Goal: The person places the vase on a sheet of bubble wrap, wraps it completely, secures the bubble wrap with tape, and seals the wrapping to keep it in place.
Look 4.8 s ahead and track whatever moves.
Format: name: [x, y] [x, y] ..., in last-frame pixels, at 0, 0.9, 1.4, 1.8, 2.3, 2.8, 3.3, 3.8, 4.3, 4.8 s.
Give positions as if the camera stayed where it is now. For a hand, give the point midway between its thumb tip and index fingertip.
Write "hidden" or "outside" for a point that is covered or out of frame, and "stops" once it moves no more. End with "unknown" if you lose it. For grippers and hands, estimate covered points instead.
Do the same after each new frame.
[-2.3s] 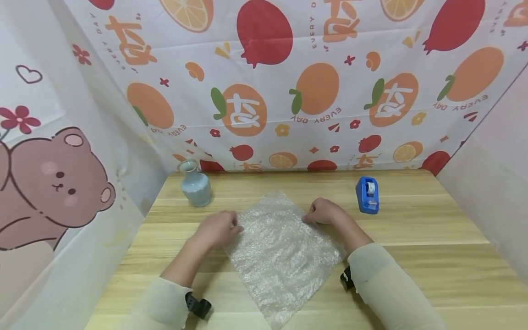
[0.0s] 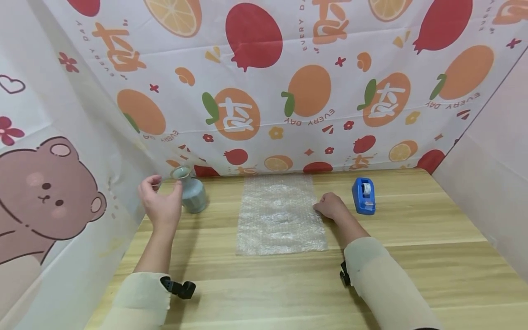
pale blue ceramic vase: [192, 192] [194, 193] [209, 187] [246, 204] [271, 213] [274, 216] [281, 217] [286, 217] [285, 226] [282, 230]
left hand: [155, 179] [176, 170] [187, 165] [216, 183] [240, 197] [244, 201] [254, 202] [250, 213] [248, 228] [246, 231]
right hand: [304, 209] [306, 207] [306, 208] [306, 208] [289, 202] [275, 211] [277, 209] [283, 209] [282, 226] [282, 229]

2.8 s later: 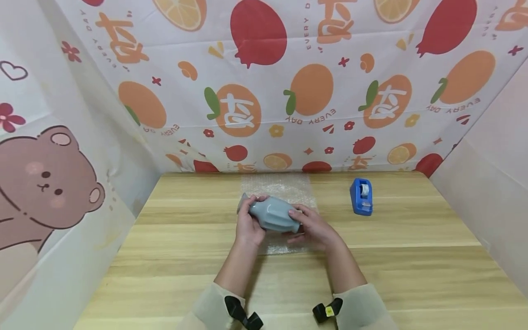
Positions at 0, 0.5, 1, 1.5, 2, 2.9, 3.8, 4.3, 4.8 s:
pale blue ceramic vase: [272, 214] [279, 214] [284, 214] [283, 224] [279, 227] [279, 225] [283, 227] stops
left hand: [242, 197] [252, 199] [249, 209] [245, 224] [244, 228] [244, 224] [267, 228] [266, 223] [267, 228]
right hand: [273, 209] [275, 206] [281, 206] [280, 224] [280, 226] [281, 222] [271, 226] stops

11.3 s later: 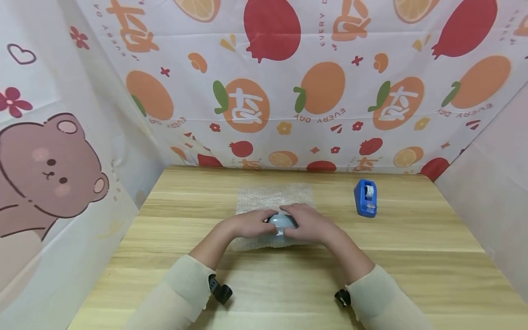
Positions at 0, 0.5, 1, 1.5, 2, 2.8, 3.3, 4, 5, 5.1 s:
left hand: [265, 223] [269, 223] [263, 219] [274, 222] [268, 229] [267, 218] [265, 218] [262, 210] [253, 203] [253, 203]
right hand: [267, 221] [258, 231] [262, 231] [263, 227] [261, 230] [263, 228] [262, 227] [261, 225] [266, 224] [265, 224]

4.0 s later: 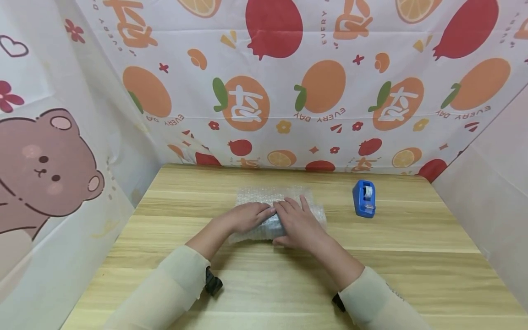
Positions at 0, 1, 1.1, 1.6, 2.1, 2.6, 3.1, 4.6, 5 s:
left hand: [261, 210] [252, 202] [251, 203] [254, 207] stops

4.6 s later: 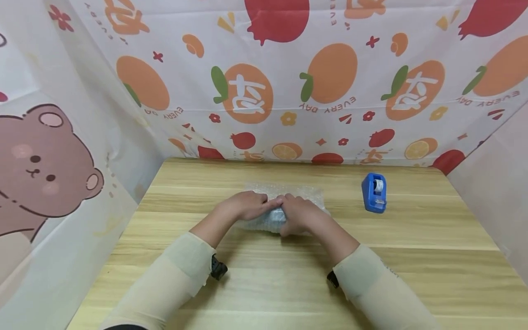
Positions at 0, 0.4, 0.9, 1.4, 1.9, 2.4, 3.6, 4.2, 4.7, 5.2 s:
clear bubble wrap sheet: [280, 210] [281, 210] [280, 214] [280, 218] [281, 219] [280, 220] [281, 220] [283, 221] stops
left hand: [260, 205] [260, 207] [252, 207] [241, 201] [261, 203] [256, 204] [274, 214] [273, 229] stops

